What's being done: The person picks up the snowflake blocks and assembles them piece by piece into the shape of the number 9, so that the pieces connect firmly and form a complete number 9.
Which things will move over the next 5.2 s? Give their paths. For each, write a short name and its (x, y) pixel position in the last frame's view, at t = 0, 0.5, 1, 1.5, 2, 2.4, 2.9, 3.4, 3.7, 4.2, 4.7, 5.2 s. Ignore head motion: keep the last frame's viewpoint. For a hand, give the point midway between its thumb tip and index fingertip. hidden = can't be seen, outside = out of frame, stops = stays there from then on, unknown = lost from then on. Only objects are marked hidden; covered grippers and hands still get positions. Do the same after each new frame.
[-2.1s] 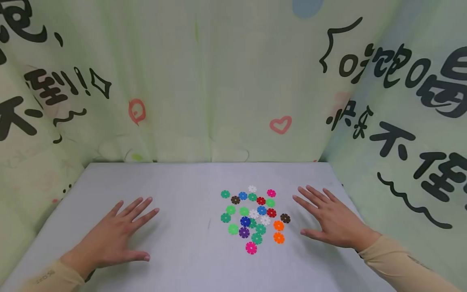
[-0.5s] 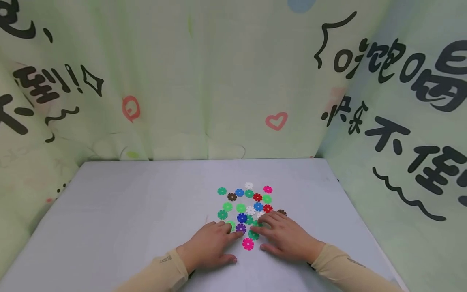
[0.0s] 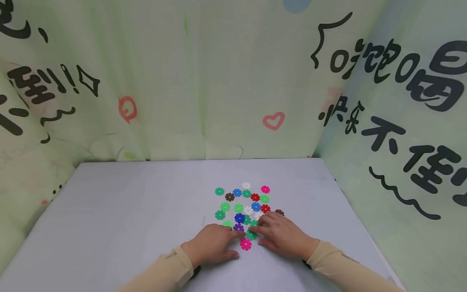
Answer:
pink snowflake block: (246, 244) (246, 245) (245, 248) (244, 248) (245, 248) (245, 248) (243, 243) (232, 235) (228, 232) (224, 231) stops
teal green snowflake block: (251, 234) (252, 235) (254, 234) (254, 234) (255, 234) (255, 234) (256, 234) (246, 233) (240, 231) (234, 230) stops
left hand: (248, 245) (251, 246) (250, 246) (250, 245) (250, 245) (252, 246) (249, 242) (241, 233) (237, 230) (233, 227) stops
right hand: (260, 235) (258, 234) (259, 233) (259, 233) (261, 233) (261, 233) (261, 232) (254, 231) (250, 230) (244, 230) (240, 229) (238, 230)

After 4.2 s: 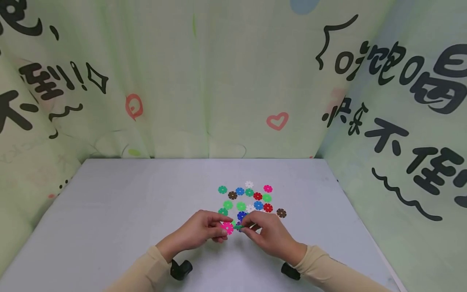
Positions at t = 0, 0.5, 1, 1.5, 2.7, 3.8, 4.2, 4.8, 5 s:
pink snowflake block: (228, 228) (226, 227) (225, 227) (220, 222) (200, 223) stops
teal green snowflake block: (238, 227) (235, 226) (235, 226) (229, 222) (211, 223) stops
purple snowflake block: hidden hidden hidden hidden (240, 226) (228, 226) (225, 225) stops
left hand: (236, 225) (235, 225) (236, 225) (233, 221) (218, 224) stops
right hand: (247, 227) (243, 227) (242, 228) (239, 223) (247, 225) (235, 222) (233, 221) stops

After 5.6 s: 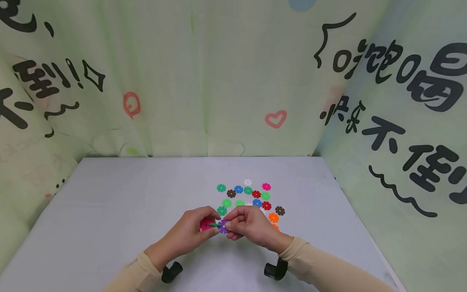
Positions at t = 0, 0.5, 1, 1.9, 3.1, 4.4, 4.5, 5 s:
pink snowflake block: (205, 225) (199, 226) (194, 226) stops
teal green snowflake block: (215, 225) (206, 224) (201, 224) stops
purple snowflake block: (223, 226) (215, 226) (210, 225) stops
light green snowflake block: (229, 222) (229, 222) (229, 222) (228, 220) (219, 221) stops
left hand: (227, 226) (222, 227) (217, 226) (216, 224) (221, 222) stops
right hand: (231, 222) (233, 220) (240, 216) (234, 219) (227, 222) stops

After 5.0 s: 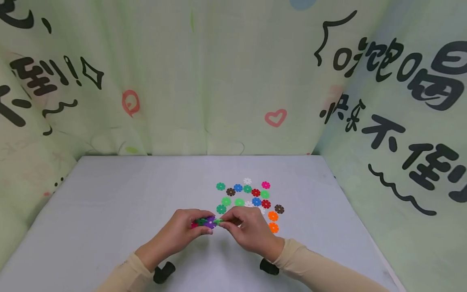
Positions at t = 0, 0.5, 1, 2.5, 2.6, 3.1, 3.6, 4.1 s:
teal green snowflake block: (201, 221) (197, 219) (196, 218) (198, 215) (198, 215) (199, 215) (196, 217) (190, 219)
purple snowflake block: (210, 222) (207, 219) (205, 219) (208, 212) (208, 212) (209, 212) (203, 214) (195, 217)
light green snowflake block: (217, 221) (215, 218) (218, 218) (217, 216) (217, 216) (215, 214) (212, 215) (205, 216)
left hand: (221, 223) (217, 220) (215, 220) (218, 216) (218, 215) (218, 215) (218, 213) (211, 217)
right hand: (226, 223) (224, 220) (226, 218) (226, 218) (226, 218) (224, 218) (226, 220) (246, 214)

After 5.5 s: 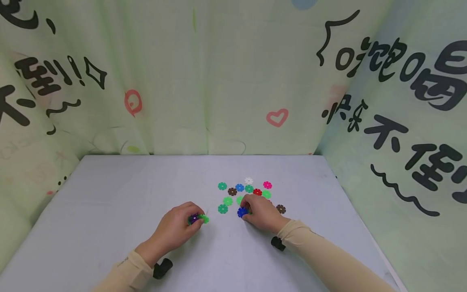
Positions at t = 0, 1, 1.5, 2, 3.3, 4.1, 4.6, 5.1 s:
dark blue snowflake block: (242, 213) (217, 218) (218, 220) (217, 220) (212, 222) (208, 221) stops
right hand: (248, 211) (226, 214) (226, 215) (225, 215) (225, 219) (231, 207) (230, 209) (230, 213)

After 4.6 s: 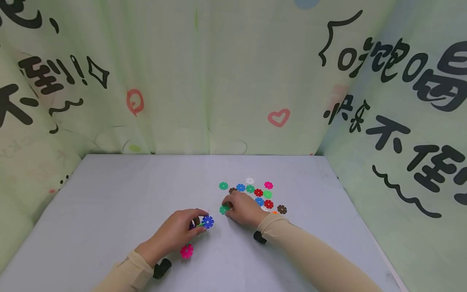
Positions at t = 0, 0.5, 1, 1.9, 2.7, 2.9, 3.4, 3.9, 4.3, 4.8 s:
teal green snowflake block: (224, 209) (222, 215) (218, 217) (217, 216) (211, 217) (212, 217) (213, 218) (214, 219) (212, 219) (209, 219)
right hand: (231, 208) (231, 213) (228, 218) (224, 218) (220, 218) (221, 218) (223, 220) (224, 220) (223, 219) (249, 213)

